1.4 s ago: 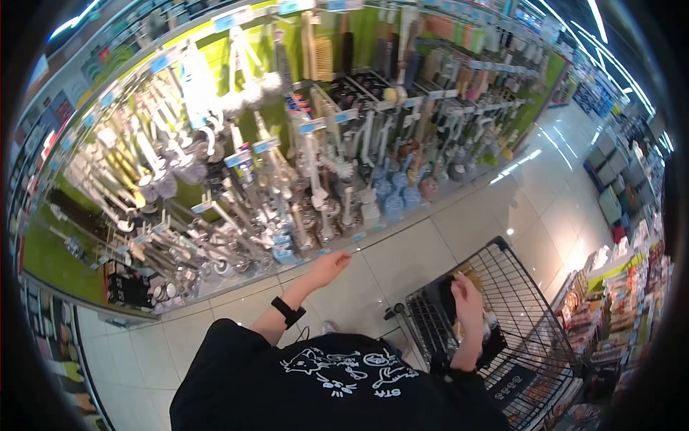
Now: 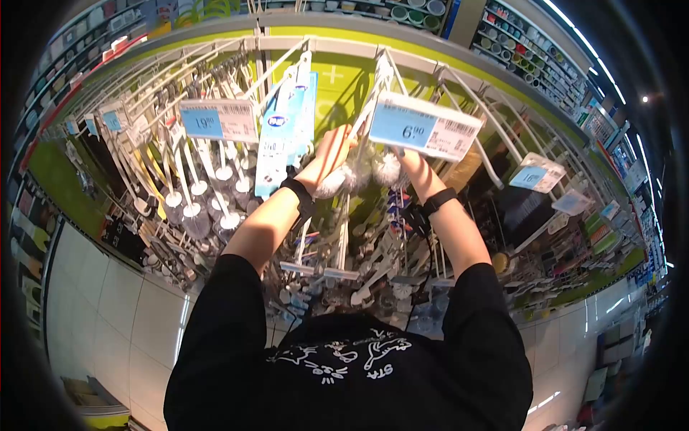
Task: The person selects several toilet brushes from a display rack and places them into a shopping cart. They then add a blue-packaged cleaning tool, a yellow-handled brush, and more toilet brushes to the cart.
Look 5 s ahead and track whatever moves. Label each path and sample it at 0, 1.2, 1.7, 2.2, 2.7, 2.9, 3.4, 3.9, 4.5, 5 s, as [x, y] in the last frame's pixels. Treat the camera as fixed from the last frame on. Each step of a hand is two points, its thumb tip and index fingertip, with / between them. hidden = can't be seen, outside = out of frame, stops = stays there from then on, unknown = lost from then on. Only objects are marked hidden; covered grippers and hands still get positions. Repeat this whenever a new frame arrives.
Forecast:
white toilet brush with wrapped head: [349, 149] [307, 240] [222, 279] [255, 329] outside outside outside outside outside outside
white toilet brush with wrapped head: [388, 149] [382, 139] [388, 229] outside hidden hidden hidden hidden outside outside
left hand: [354, 142]/[351, 140] [298, 255]/[307, 242] [232, 279]/[237, 281] [261, 334]/[256, 325] outside outside outside outside outside outside
right hand: [389, 124]/[390, 116] [366, 145]/[365, 142] [378, 233]/[370, 227] outside unknown

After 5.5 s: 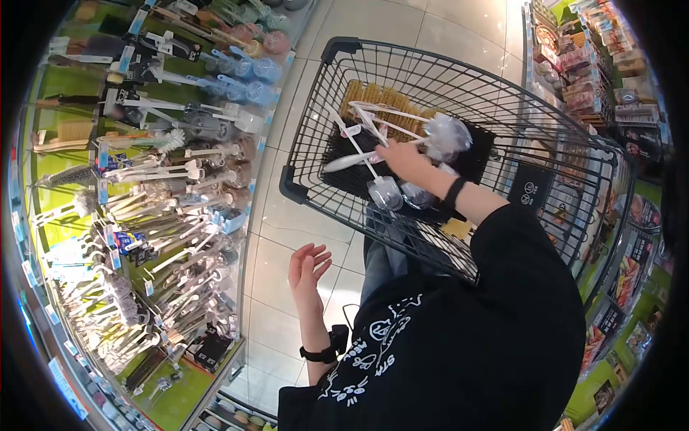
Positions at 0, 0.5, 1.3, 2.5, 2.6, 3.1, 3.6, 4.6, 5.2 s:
white toilet brush with wrapped head: [364, 159] [364, 159] [368, 160] [381, 170] stops
white toilet brush with wrapped head: [392, 151] [367, 139] stops
left hand: [308, 257]/[312, 246] [324, 272]/[325, 262] [335, 275]/[336, 264] [328, 288]/[327, 277] [313, 293]/[311, 282] [216, 333]/[213, 325] [176, 340]/[175, 333] [112, 274]/[110, 273] [123, 287]/[121, 283]
right hand: [389, 158]/[385, 152] [364, 159]/[364, 155] [371, 172]/[373, 168] [358, 167]/[361, 171] [368, 162]/[368, 165] [243, 264]/[241, 254] [125, 317]/[119, 309] [63, 221]/[65, 219] [65, 233]/[66, 231]

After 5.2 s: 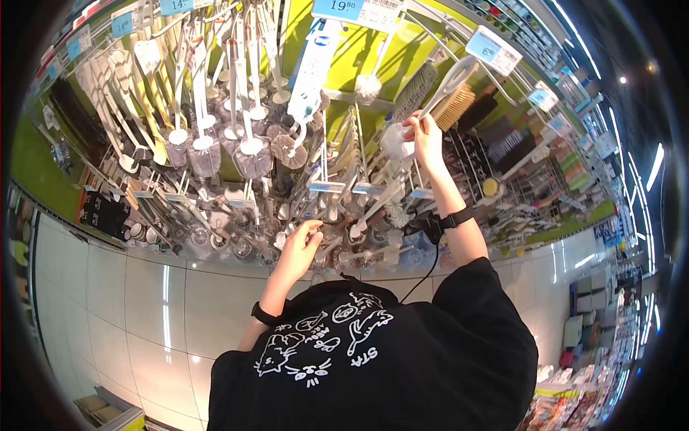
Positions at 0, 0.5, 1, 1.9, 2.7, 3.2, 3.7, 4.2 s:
white toilet brush with wrapped head: [425, 111] [444, 179] [401, 333] [452, 411] [450, 393] [436, 387] stops
left hand: [322, 236]/[320, 224] [304, 291]/[308, 280] [339, 327]/[361, 335] [442, 420]/[440, 422] [442, 401]/[442, 401] [428, 393]/[423, 392] [455, 400]/[451, 395] [378, 424]/[375, 414]
right hand: [412, 117]/[409, 117] [438, 187]/[433, 194] [415, 348]/[416, 344] outside outside outside outside outside

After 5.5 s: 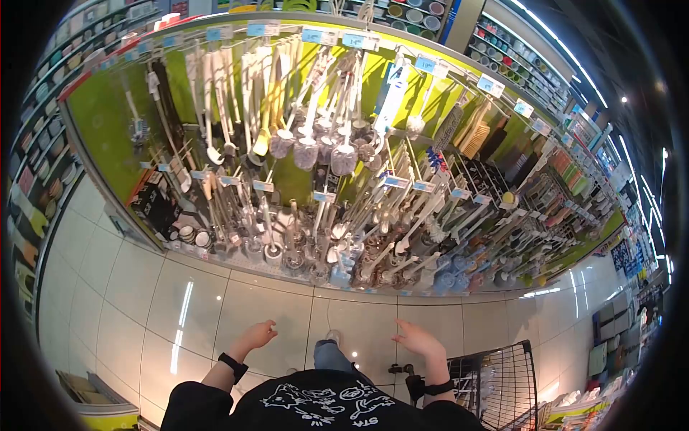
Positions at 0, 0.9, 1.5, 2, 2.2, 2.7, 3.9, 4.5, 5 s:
blue-packaged brush with gray head: [391, 95] [389, 108] [403, 120] [427, 148] [388, 160] [353, 160] [301, 187] [305, 195] [380, 242]
blue-packaged brush with gray head: hidden hidden [388, 95] [388, 95] [388, 95] [388, 95] [404, 116] [418, 165] [445, 330]
left hand: [276, 333]/[274, 325] [288, 186]/[291, 181] [302, 183]/[307, 179] [316, 190]/[322, 186] [322, 172]/[329, 173] [312, 190]/[314, 190] [263, 199]/[258, 198] [266, 199]/[263, 198] [342, 240]/[333, 242]
right hand: [395, 337]/[399, 320] [376, 145]/[384, 144] [393, 168]/[393, 169] [423, 199]/[422, 194] [415, 203]/[414, 195] [393, 166]/[386, 152] [380, 133]/[378, 132] [400, 150]/[401, 147] [468, 304]/[472, 302]

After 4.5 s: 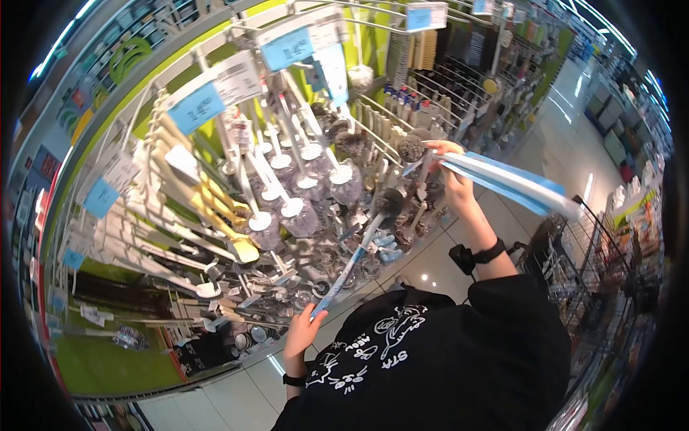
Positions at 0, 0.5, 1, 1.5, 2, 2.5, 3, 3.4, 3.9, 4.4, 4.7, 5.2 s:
blue-packaged brush with gray head: [349, 266] [461, 246] [587, 277] [609, 265] [609, 266] [600, 283] [611, 269] [615, 262] [613, 269] [615, 274] stops
blue-packaged brush with gray head: [487, 176] [576, 303] [595, 373] [632, 335] [635, 292] [602, 298] [602, 287] [604, 282] [602, 284] [604, 283] [613, 278] [614, 275]
left hand: [325, 313]/[318, 310] [432, 282]/[423, 288] [565, 288]/[560, 293] [598, 263]/[596, 264] [606, 270]/[605, 271] [598, 292]/[595, 294] [611, 267]/[609, 267] [614, 254]/[611, 256] [612, 267]/[611, 265] [609, 273]/[607, 267] stops
right hand: [440, 159]/[438, 154] [569, 256]/[572, 254] [590, 355]/[590, 356] [617, 329]/[618, 330] [627, 286]/[625, 285] [597, 292]/[594, 290] [597, 284]/[597, 282] [596, 283]/[598, 281] [592, 284]/[593, 286] [597, 287]/[597, 287] [608, 282]/[605, 282] [611, 276]/[608, 279]

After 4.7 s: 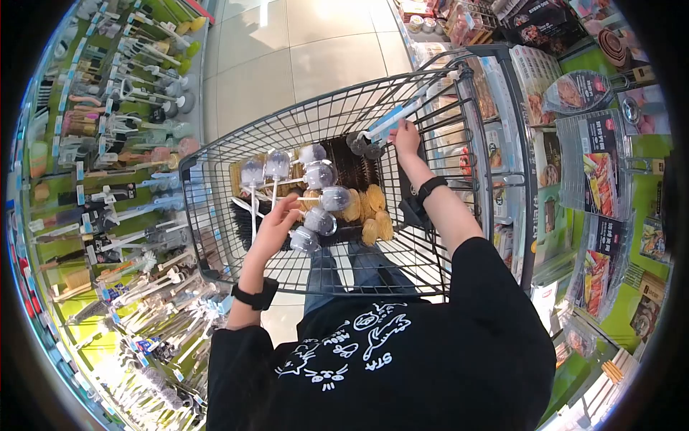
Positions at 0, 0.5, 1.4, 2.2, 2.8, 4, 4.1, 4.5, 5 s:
blue-packaged brush with gray head: [113, 374] [113, 374] [113, 374] [113, 374] [113, 374] [123, 372] [132, 384] [135, 410] [158, 416]
left hand: [297, 212]/[297, 199] [276, 244]/[275, 230] [222, 324]/[216, 310] [206, 416]/[203, 411] [174, 404]/[172, 401] [176, 404]/[174, 400] [175, 403]/[173, 399] [157, 410]/[150, 411] [166, 409]/[162, 406]
right hand: [398, 120]/[396, 123] [392, 111]/[390, 119] [348, 155]/[348, 149] [159, 387]/[155, 383] [123, 367]/[118, 362] [134, 372]/[131, 371] [132, 383]/[130, 378] [148, 404]/[148, 405] [163, 405]/[164, 405]

